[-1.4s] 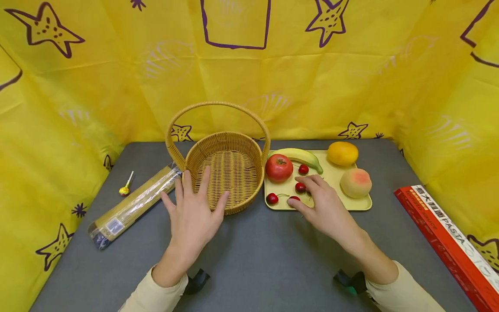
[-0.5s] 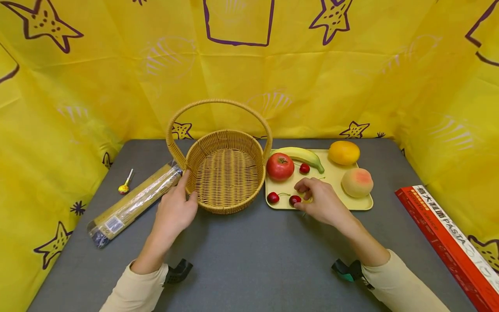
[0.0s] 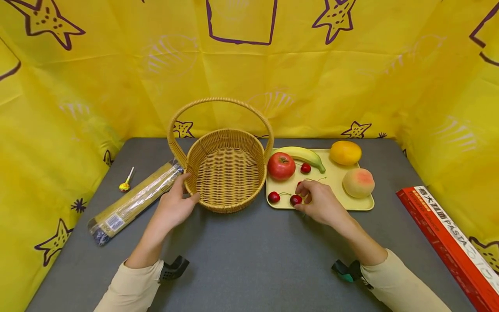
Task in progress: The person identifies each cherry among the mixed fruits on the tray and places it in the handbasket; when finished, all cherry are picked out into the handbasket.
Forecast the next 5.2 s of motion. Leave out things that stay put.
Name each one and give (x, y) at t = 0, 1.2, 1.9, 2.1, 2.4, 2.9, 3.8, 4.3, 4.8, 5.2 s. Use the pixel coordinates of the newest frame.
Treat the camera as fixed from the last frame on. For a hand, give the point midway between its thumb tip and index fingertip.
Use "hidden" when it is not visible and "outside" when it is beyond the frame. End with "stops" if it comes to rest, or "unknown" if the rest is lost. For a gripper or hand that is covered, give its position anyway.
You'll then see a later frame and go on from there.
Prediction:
dark red cherry: (296, 200) (296, 200) (297, 195) (297, 193) (294, 190) (285, 186) (251, 179) (230, 174) (218, 166) (208, 162)
right hand: (294, 203) (294, 201) (295, 197) (295, 196) (293, 193) (284, 189) (250, 181) (229, 175) (217, 167) (207, 162)

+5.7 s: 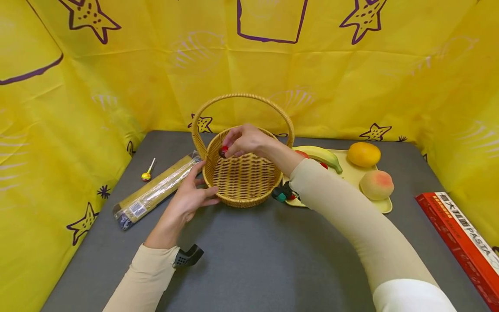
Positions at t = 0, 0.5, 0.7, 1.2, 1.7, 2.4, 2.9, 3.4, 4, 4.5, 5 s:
dark red cherry: (224, 152) (222, 155) (220, 157) (219, 167) (219, 172) (218, 178) stops
right hand: (221, 152) (219, 155) (217, 157) (217, 166) (216, 172) (215, 175) (212, 163) (218, 159) (226, 159) (240, 168) (260, 176)

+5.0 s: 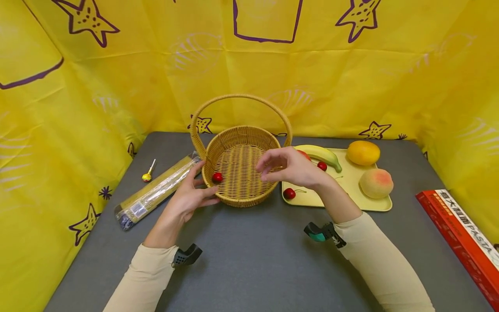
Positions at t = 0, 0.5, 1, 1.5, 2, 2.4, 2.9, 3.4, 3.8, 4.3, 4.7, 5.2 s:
dark red cherry: (289, 193) (289, 193) (289, 193) (289, 193) (288, 194) (289, 193) (289, 194) (290, 193) (290, 192) (291, 189) (292, 186) (289, 181)
right hand: (257, 176) (281, 184) (291, 190) (291, 192) (288, 196) (287, 196) (288, 196) (288, 196) (289, 195) (290, 191) (292, 189) (289, 184)

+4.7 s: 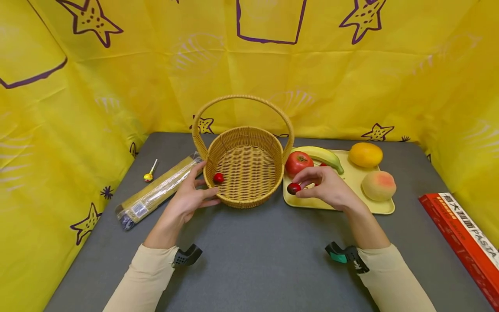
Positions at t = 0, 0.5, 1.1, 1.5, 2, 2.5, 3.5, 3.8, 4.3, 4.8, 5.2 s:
dark red cherry: (293, 188) (290, 183) (273, 176) (259, 172) (247, 164) (233, 158) (222, 152) (219, 154) (220, 160) (219, 165) (220, 169)
right hand: (293, 191) (290, 185) (273, 178) (258, 174) (246, 165) (230, 159) (218, 153) (216, 154) (217, 160) (216, 166) (214, 168)

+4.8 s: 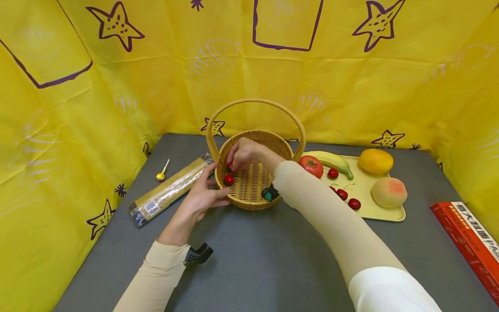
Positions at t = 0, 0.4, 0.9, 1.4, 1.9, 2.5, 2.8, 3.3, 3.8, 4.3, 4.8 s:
right hand: (228, 167) (226, 169) (227, 169) (227, 164) (233, 166) (261, 171) (278, 173) (313, 172) (330, 177) (333, 181) (331, 184)

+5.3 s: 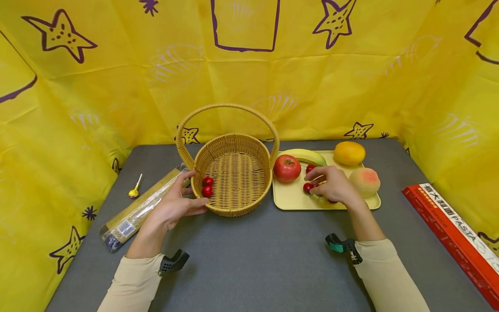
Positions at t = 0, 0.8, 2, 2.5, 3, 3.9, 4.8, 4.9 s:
dark red cherry: (308, 187) (305, 189) (304, 186) (306, 184) (301, 182) (268, 179) (236, 168) (234, 166)
right hand: (306, 188) (305, 192) (302, 190) (304, 188) (300, 186) (266, 183) (233, 171) (231, 170)

